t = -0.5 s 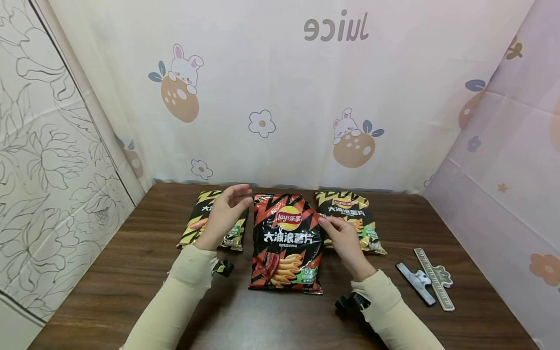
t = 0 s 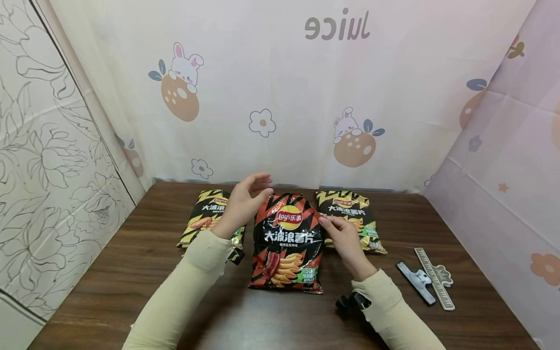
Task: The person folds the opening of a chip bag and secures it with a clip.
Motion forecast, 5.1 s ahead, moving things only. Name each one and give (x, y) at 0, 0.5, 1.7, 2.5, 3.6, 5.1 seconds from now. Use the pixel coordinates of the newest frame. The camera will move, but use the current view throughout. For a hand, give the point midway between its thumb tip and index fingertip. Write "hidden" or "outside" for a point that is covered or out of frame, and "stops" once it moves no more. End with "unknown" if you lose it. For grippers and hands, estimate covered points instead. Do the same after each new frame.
left hand: (280, 182) (302, 185) (308, 200) (308, 199) (306, 199) (311, 205)

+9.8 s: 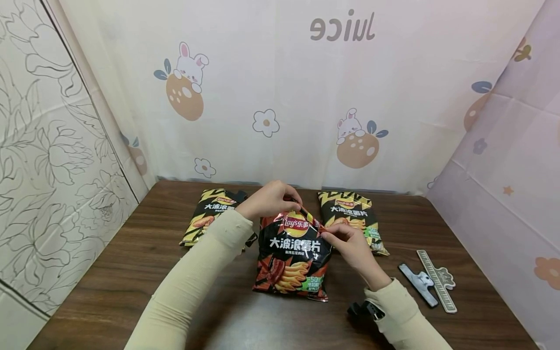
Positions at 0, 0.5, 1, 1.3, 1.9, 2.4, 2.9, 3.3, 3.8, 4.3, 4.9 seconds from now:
right hand: (331, 234) (332, 235) (340, 230) (358, 225) (399, 231) (426, 246) (428, 259) (427, 269) stops

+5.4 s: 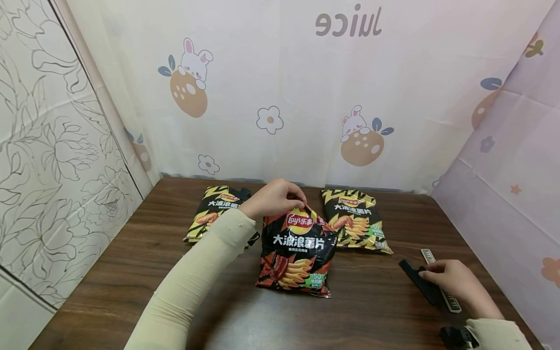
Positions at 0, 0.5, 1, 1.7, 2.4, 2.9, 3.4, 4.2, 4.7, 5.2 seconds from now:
black bag clip: (420, 281) (416, 277) (413, 264) (398, 238) (374, 222) (356, 213) (339, 212) (332, 216) stops
right hand: (431, 272) (429, 267) (429, 253) (413, 229) (389, 212) (370, 203) (353, 203) (345, 211) stops

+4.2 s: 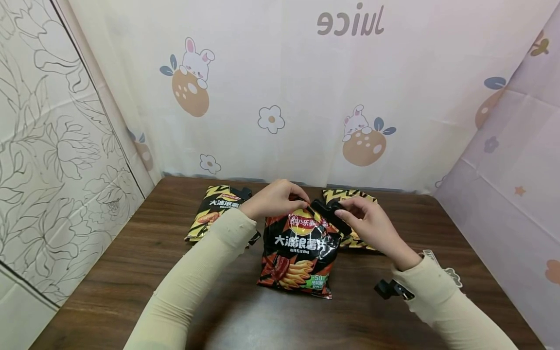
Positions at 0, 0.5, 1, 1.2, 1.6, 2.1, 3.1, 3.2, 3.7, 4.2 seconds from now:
left hand: (317, 206) (317, 206) (317, 206) (317, 206) (317, 206) (317, 206) (311, 202) (308, 201) (296, 197) (287, 197)

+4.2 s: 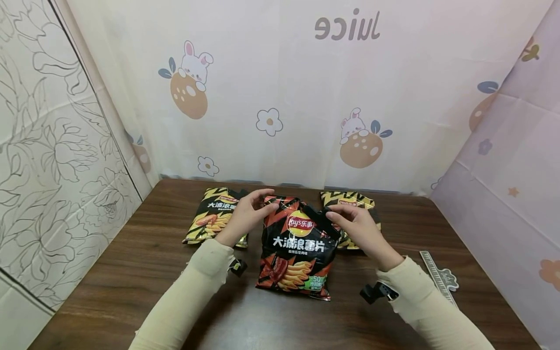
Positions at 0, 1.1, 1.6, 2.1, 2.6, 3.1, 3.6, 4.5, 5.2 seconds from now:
red and black chip bag: (297, 246) (296, 243) (297, 238) (297, 239) (296, 238) (296, 238) (297, 238) (295, 232) (293, 225)
black bag clip: (321, 218) (321, 215) (320, 213) (321, 212) (319, 212) (319, 213) (318, 213) (315, 206) (313, 201)
left hand: (285, 199) (288, 231) (286, 236) (286, 237) (285, 238) (285, 238) (285, 237) (282, 229) (277, 227)
right hand: (336, 212) (336, 209) (336, 204) (337, 202) (338, 208) (338, 229) (328, 238) (325, 231) (323, 225)

